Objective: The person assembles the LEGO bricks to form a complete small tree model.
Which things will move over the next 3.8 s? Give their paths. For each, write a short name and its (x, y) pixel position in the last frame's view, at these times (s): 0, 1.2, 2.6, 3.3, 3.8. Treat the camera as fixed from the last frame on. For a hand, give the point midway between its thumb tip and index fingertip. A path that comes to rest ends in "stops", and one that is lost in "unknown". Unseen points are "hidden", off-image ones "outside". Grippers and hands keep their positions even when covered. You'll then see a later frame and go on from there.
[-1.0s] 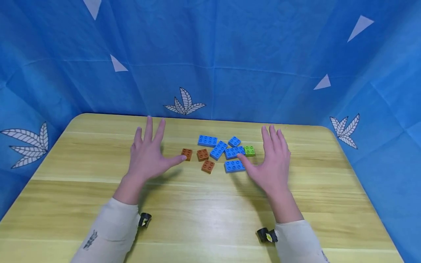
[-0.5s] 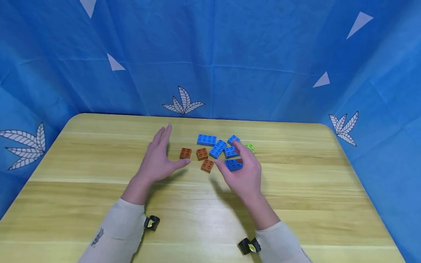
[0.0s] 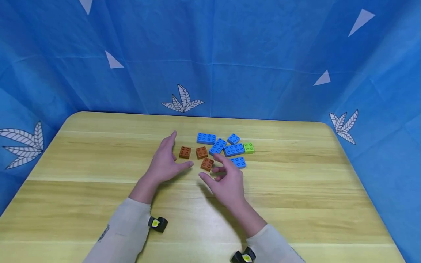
brown square brick: (185, 153) (185, 152) (199, 160) (203, 166) (205, 167)
brown square brick: (207, 164) (207, 163) (206, 171) (208, 173) (208, 174)
left hand: (186, 146) (187, 150) (201, 160) (205, 166) (208, 168)

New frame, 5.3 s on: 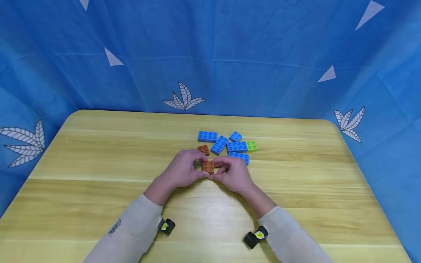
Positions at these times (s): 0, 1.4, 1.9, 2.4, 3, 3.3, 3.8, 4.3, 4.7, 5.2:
brown square brick: (203, 150) (203, 150) (203, 151) (203, 151) (206, 158) (206, 159) (207, 163) stops
left hand: (210, 168) (202, 148) (203, 151) (203, 152) (206, 159) (206, 161) (207, 164) (211, 165) stops

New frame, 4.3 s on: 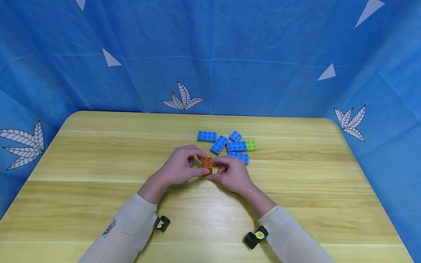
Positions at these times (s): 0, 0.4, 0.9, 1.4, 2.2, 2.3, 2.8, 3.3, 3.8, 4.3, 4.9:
long blue brick: (207, 136) (207, 136) (207, 136) (207, 136) (207, 136) (207, 136) (207, 136) (207, 136) (207, 137) (205, 138) (200, 143)
left hand: (210, 165) (210, 166) (210, 166) (212, 165) (215, 164) (215, 164) (213, 156) (201, 135) (205, 134) (204, 137) (198, 143)
right hand: (210, 170) (211, 169) (210, 169) (220, 168) (251, 159) (251, 161) (227, 172) (217, 165) stops

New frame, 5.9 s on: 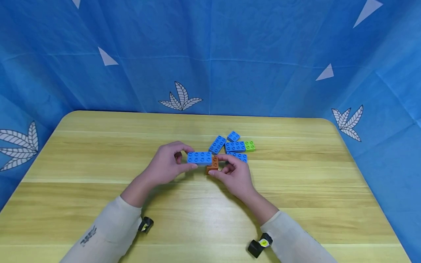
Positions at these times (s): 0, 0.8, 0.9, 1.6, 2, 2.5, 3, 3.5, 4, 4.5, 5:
long blue brick: (238, 156) (238, 156) (238, 156) (238, 156) (238, 156) (239, 156) (238, 155) (234, 153) (229, 156) stops
left hand: (197, 159) (198, 161) (198, 161) (199, 161) (202, 161) (203, 160) (203, 160) (203, 160) (203, 160) (217, 158) (219, 160)
right hand: (214, 164) (213, 161) (212, 160) (212, 160) (223, 159) (244, 158) (242, 157) (239, 157) (234, 159) stops

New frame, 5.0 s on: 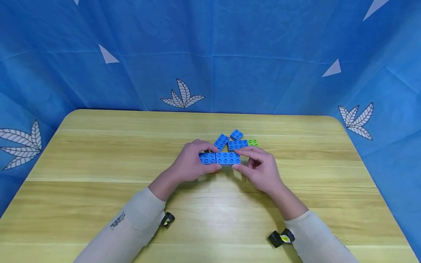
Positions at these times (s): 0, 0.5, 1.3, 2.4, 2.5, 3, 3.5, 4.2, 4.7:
long blue brick: (221, 142) (221, 142) (221, 142) (221, 142) (221, 142) (220, 143) (218, 139) (213, 139) (211, 129)
left hand: (222, 159) (222, 159) (221, 162) (215, 141) (215, 142) (219, 145) (216, 142) (211, 139) (206, 131)

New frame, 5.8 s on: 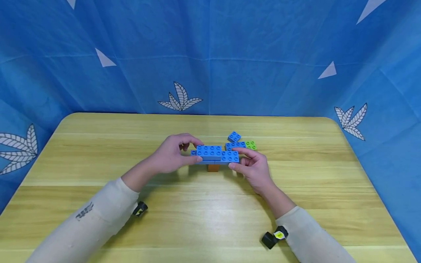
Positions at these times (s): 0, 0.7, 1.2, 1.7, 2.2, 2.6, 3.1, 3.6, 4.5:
right hand: (232, 157) (232, 156) (222, 153) (219, 155) (219, 155) (219, 154) (242, 145) (249, 136) (238, 132)

